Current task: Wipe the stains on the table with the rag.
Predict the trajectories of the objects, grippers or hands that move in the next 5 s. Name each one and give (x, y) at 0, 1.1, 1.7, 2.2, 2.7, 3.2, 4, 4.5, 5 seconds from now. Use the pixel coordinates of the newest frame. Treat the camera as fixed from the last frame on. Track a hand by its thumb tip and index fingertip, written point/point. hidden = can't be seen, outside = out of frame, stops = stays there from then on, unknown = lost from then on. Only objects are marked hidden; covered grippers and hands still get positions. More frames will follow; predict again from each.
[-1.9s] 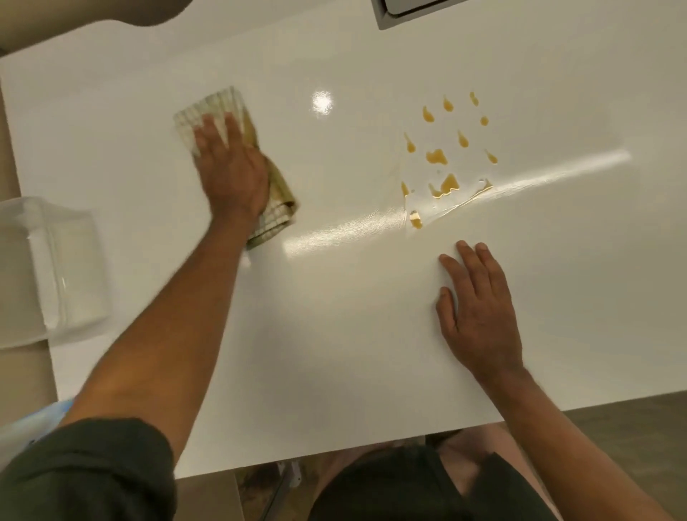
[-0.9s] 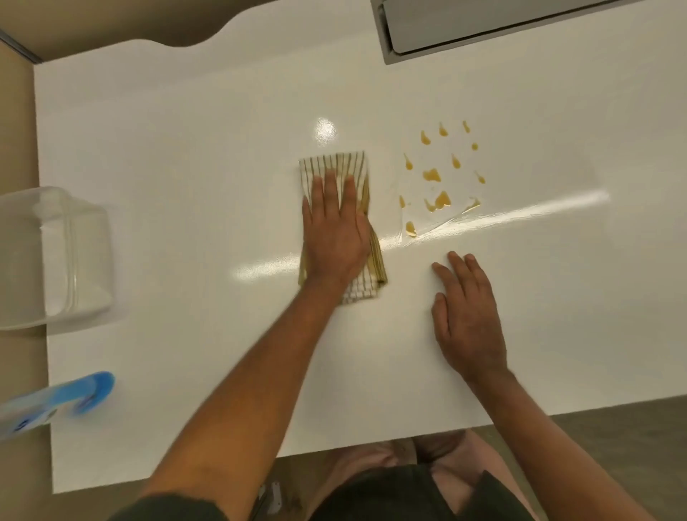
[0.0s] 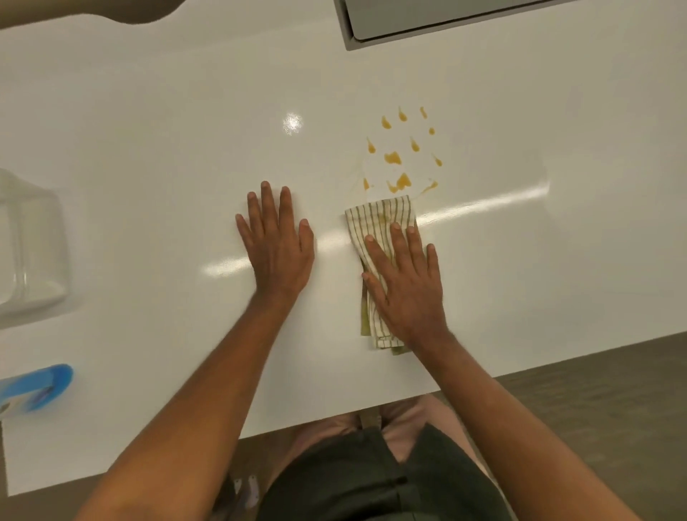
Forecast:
green and white striped rag: (386, 273) (456, 214) (409, 290) (430, 204) (523, 257) (422, 113) (431, 207) (359, 320) (322, 104)
left hand: (299, 225)/(280, 195) (292, 221)/(274, 188) (289, 224)/(273, 189) (289, 225)/(276, 190) (289, 225)/(274, 191) (291, 224)/(276, 190) (235, 272)/(215, 248) (231, 273)/(206, 248) (232, 272)/(204, 246)
right hand: (373, 270)/(379, 233) (444, 212)/(446, 184) (397, 294)/(394, 256) (407, 213)/(418, 181) (508, 247)/(517, 217) (396, 105)/(407, 78) (399, 205)/(406, 174) (353, 329)/(342, 292) (294, 105)/(300, 77)

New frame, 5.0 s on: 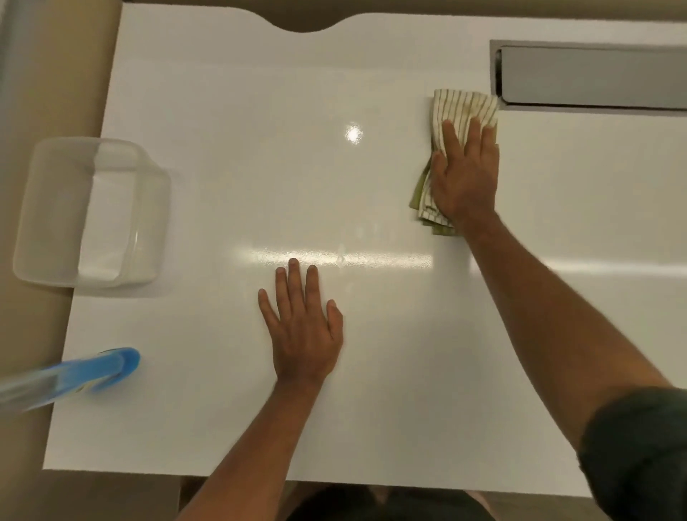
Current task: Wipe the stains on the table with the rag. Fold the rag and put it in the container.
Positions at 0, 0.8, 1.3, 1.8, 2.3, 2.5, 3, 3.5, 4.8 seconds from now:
green and white striped rag: (458, 159) (345, 392) (553, 377) (546, 419) (533, 447) (499, 458) (356, 437) (228, 477) (95, 277)
left hand: (322, 304)/(302, 269) (288, 347)/(266, 318) (380, 394)/(358, 356) (474, 424)/(466, 394) (482, 441)/(486, 421) (443, 435)/(444, 411) (302, 429)/(315, 383) (146, 425)/(178, 375) (13, 258)/(11, 232)
right hand: (432, 153)/(442, 125) (325, 413)/(308, 370) (557, 375)/(546, 346) (565, 449)/(568, 455) (547, 419)/(521, 430) (536, 425)/(490, 410) (388, 409)/(369, 370) (299, 405)/(249, 458) (130, 256)/(141, 195)

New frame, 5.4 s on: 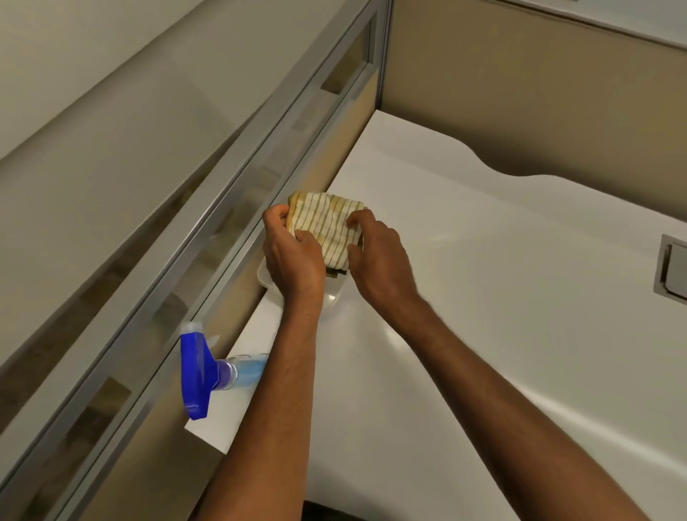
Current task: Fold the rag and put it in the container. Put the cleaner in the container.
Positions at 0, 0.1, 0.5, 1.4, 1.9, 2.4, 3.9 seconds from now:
green and white striped rag: (325, 230) (326, 233) (326, 238) (316, 242) stops
blue spray cleaner bottle: (230, 373) (230, 373) (230, 373) (230, 373) (230, 373) (230, 373) (300, 260)
left hand: (298, 230)/(287, 208) (299, 231)/(290, 212) (312, 236)/(299, 218) (354, 382)/(340, 346) (326, 448)/(291, 415) (322, 431)/(283, 401) (319, 433)/(285, 401)
right hand: (355, 243)/(354, 221) (352, 245)/(350, 227) (340, 251)/(348, 244) (388, 369)/(394, 334) (377, 434)/(382, 394) (304, 396)/(315, 348) (289, 273)/(306, 240)

